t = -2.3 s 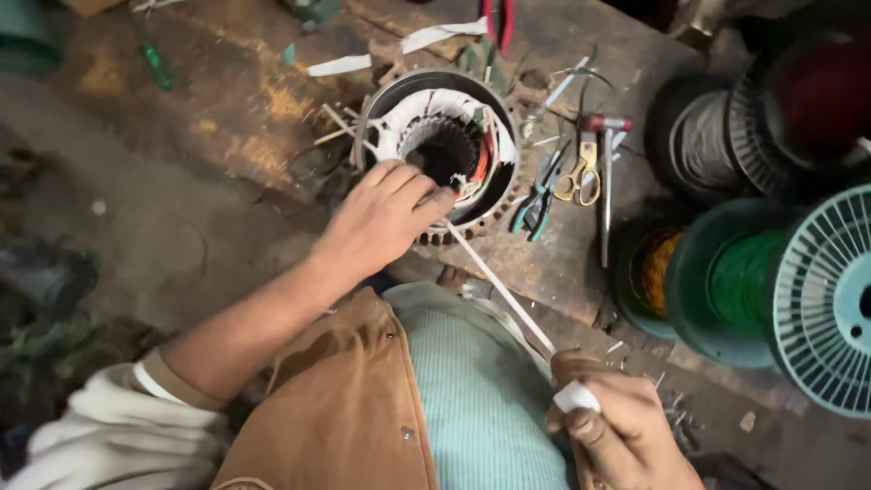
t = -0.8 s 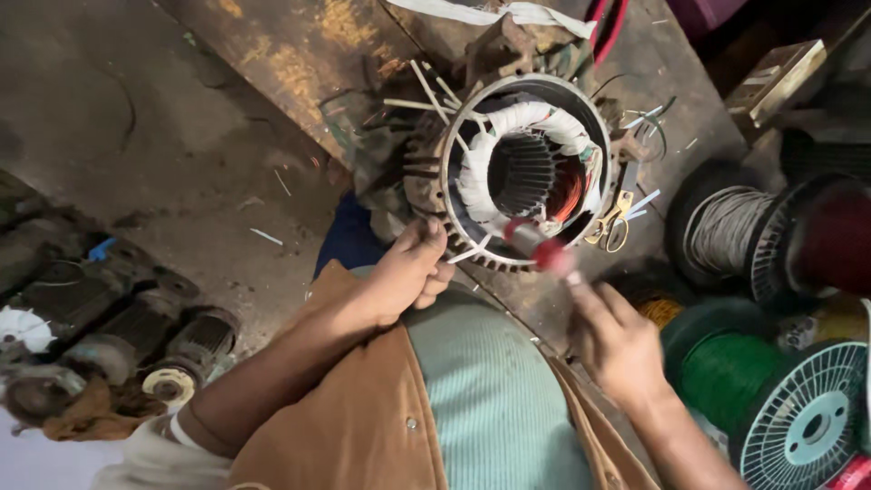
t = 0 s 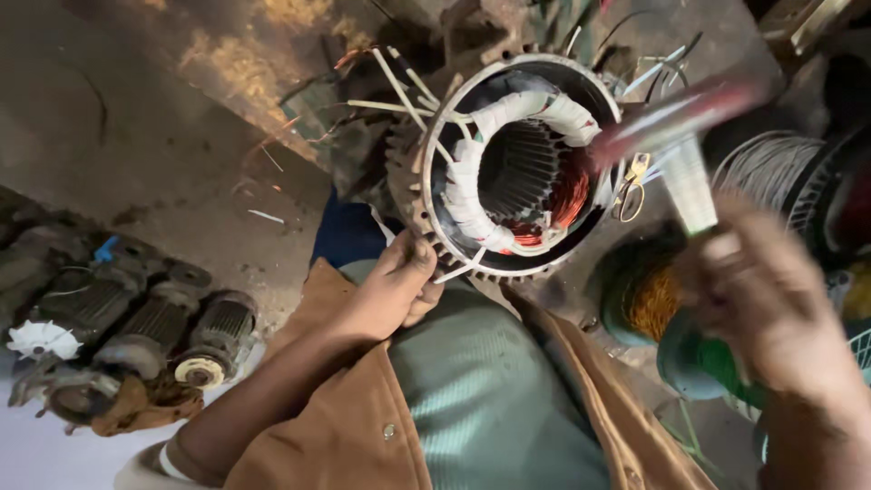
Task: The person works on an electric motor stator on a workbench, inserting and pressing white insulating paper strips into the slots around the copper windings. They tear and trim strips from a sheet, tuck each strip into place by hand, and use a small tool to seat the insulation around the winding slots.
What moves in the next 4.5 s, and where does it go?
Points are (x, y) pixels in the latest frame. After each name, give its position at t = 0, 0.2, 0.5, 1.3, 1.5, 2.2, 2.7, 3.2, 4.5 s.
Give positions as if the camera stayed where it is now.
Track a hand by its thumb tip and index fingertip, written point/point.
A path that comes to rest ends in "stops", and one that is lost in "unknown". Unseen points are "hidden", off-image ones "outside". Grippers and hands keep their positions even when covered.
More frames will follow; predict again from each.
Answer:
electric motor stator: (517, 166) (523, 161) (525, 161) (539, 188) (550, 202) (579, 233) (530, 212) stops
long white insulating strip: (460, 268) (466, 261) (466, 258) (488, 288) (508, 310) (505, 331) (523, 386) (499, 446) (492, 414)
red-headed mallet with metal handle: (685, 170) (586, 215) (562, 200) (668, 175) (624, 198) stops
left hand: (427, 240)/(438, 254) (433, 236)/(448, 238) (437, 234)/(451, 220) (462, 258)/(431, 228) (485, 283)/(451, 236) (514, 297)/(514, 237) (514, 471)/(514, 452) (477, 435)/(502, 426) (469, 357)/(498, 349)
right hand: (694, 251)/(677, 203) (650, 290)/(629, 241) (622, 260)/(611, 210) (670, 230)/(697, 195) (744, 208)/(724, 161) outside (534, 383)/(519, 375) outside (491, 369)/(510, 376)

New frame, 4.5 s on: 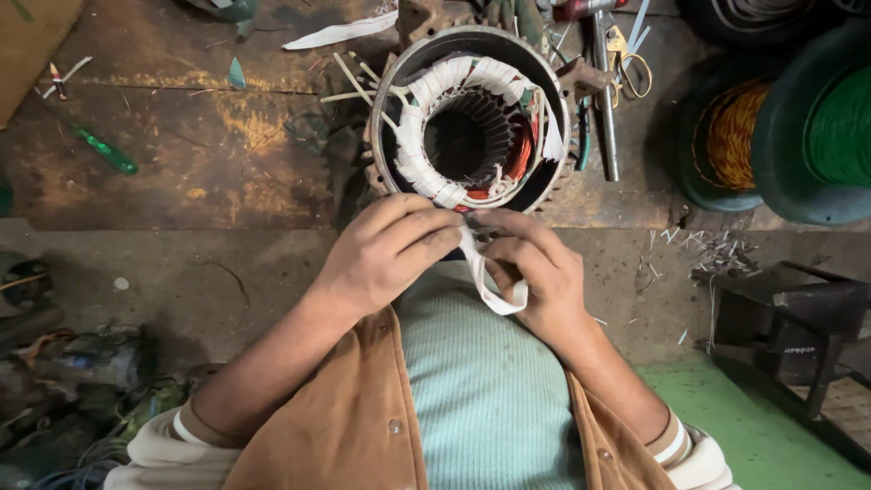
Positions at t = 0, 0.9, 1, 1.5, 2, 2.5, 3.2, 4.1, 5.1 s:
electric motor stator: (471, 128) (471, 128) (471, 128) (471, 128) (471, 128) (449, 130) (456, 121) (480, 139) (472, 130)
long white insulating strip: (490, 289) (541, 240) (538, 247) (521, 288) (493, 291) (485, 277) (447, 191) (472, 167) (488, 215)
left hand: (439, 253)/(452, 233) (482, 205)/(489, 193) (482, 206)/(489, 194) (460, 206)/(470, 187) (452, 204)/(481, 175) (435, 204)/(449, 191) (436, 185)/(450, 161) (467, 160)/(459, 169) (470, 188)/(466, 175)
right hand: (481, 259)/(491, 253) (559, 267)/(555, 246) (571, 281)/(565, 264) (576, 381)/(579, 388) (576, 376)/(582, 382) (569, 348)/(574, 368) (513, 190)/(504, 160) (521, 138)/(500, 99) (498, 272)/(515, 242)

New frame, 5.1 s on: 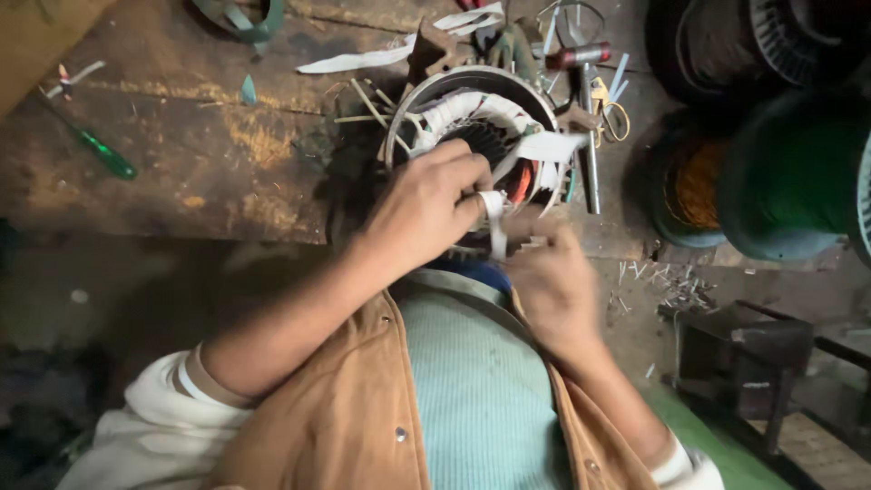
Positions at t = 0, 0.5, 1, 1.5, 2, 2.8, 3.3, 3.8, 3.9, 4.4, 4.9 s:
long white insulating strip: (497, 225) (538, 346) (689, 358) (641, 295) (711, 349) (585, 301) (552, 271) (550, 260) (555, 242) (552, 240) (581, 260)
left hand: (483, 199)/(480, 188) (516, 198)/(499, 187) (517, 225)/(514, 207) (549, 246)/(553, 218) (582, 310)/(596, 297) (522, 266)/(529, 250) (538, 309)/(534, 306) (514, 256)/(522, 237) (512, 249)/(520, 226) (520, 221)/(531, 195) (522, 230)/(536, 217)
right hand: (503, 277)/(519, 250) (643, 331)/(655, 301) (810, 408)/(742, 399) (788, 425)/(754, 415) (841, 420)/(821, 401) (555, 263)/(558, 255) (556, 257)/(561, 248) (558, 247)/(565, 242) (565, 221)/(572, 218) (601, 236)/(600, 222) (605, 285)/(605, 277)

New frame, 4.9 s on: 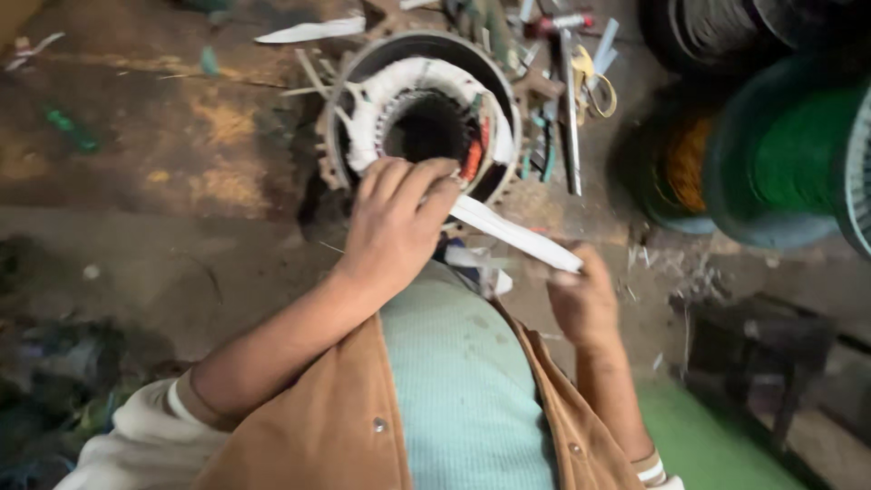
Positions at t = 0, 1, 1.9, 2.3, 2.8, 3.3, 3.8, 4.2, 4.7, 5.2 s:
electric motor stator: (422, 125) (422, 125) (422, 125) (441, 116) (445, 123) (447, 124) (449, 127) stops
long white insulating strip: (517, 234) (563, 267) (523, 211) (467, 189) (451, 176) (444, 171) (447, 173) (447, 164) (441, 160) (452, 172)
thin copper wire needle: hidden hidden (547, 112) hidden hidden hidden (470, 105) (468, 116) (477, 95) (490, 110)
left hand: (440, 198)/(451, 183) (439, 193)/(452, 167) (468, 190)/(476, 172) (444, 182)/(455, 157) (439, 167)/(436, 188) (435, 168)/(431, 179) (429, 160)/(427, 174) (424, 156)/(425, 173) (412, 156)/(414, 171) (406, 158)/(411, 174)
right hand: (553, 264)/(555, 256) (663, 318)/(654, 327) (607, 118)/(587, 85) (600, 146)/(594, 123) (525, 79)/(500, 62) (506, 84)/(466, 60) (522, 91)/(506, 76) (526, 95)/(500, 80) (532, 67)/(505, 56) (550, 92)/(540, 70)

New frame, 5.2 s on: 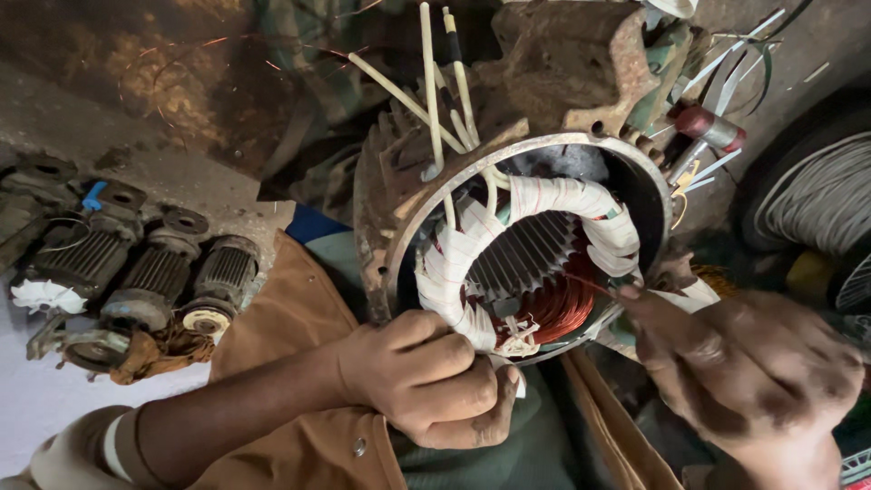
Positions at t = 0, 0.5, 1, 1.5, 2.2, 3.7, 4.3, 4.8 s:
electric motor stator: (523, 245) (524, 244) (523, 244) (505, 228) (501, 222) stops
long white insulating strip: (519, 382) (519, 385) (518, 387) (530, 429) (527, 418) outside outside outside
left hand: (482, 355)/(477, 382) (480, 353)/(474, 384) (483, 357)/(470, 385) (514, 409)/(526, 398) (506, 399)/(522, 398) (514, 437)/(505, 416) (522, 451)/(535, 443) outside
right hand: (665, 338)/(677, 319) (647, 342)/(685, 342) (620, 330)/(617, 304) (561, 352)/(545, 327) outside outside outside outside

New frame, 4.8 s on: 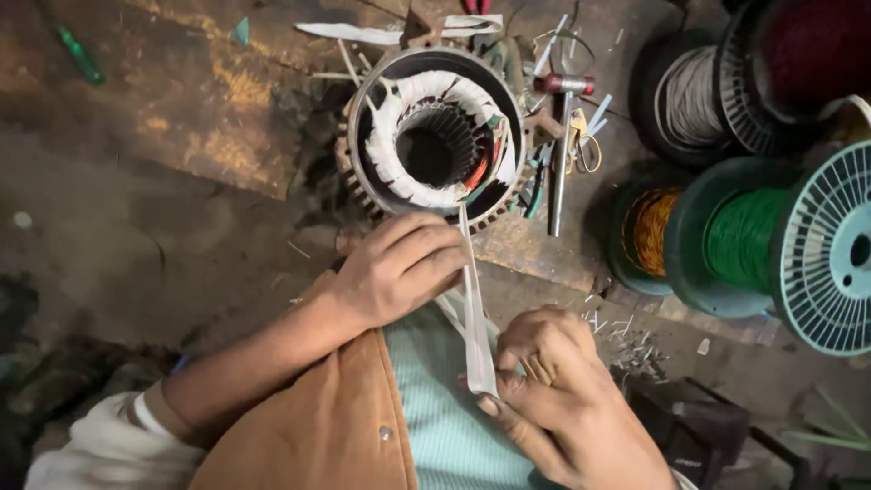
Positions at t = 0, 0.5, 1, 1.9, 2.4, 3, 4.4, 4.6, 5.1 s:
electric motor stator: (433, 136) (433, 136) (433, 136) (449, 129) (438, 140) (401, 122) (373, 126) (391, 123) (410, 116)
long white insulating strip: (475, 313) (526, 280) (529, 264) (521, 198) (504, 181) (421, 179) (454, 245) (420, 211) (400, 185)
thin copper wire needle: hidden hidden hidden hidden hidden hidden hidden (665, 201) (451, 99)
left hand: (455, 271)/(461, 252) (490, 276)/(505, 257) (482, 233)/(489, 208) (481, 191)/(473, 191) (472, 189)/(467, 184) (391, 172)/(394, 154) (370, 170)/(385, 148) (379, 174)/(391, 163) (381, 162)/(397, 145)
right hand: (491, 420)/(502, 397) (508, 246)/(499, 226) (517, 234)/(508, 216) (498, 173)/(489, 159) (493, 165)/(489, 135) (423, 156)/(427, 129) (561, 342)/(570, 333) (623, 326)/(567, 292) (563, 164)/(521, 194)

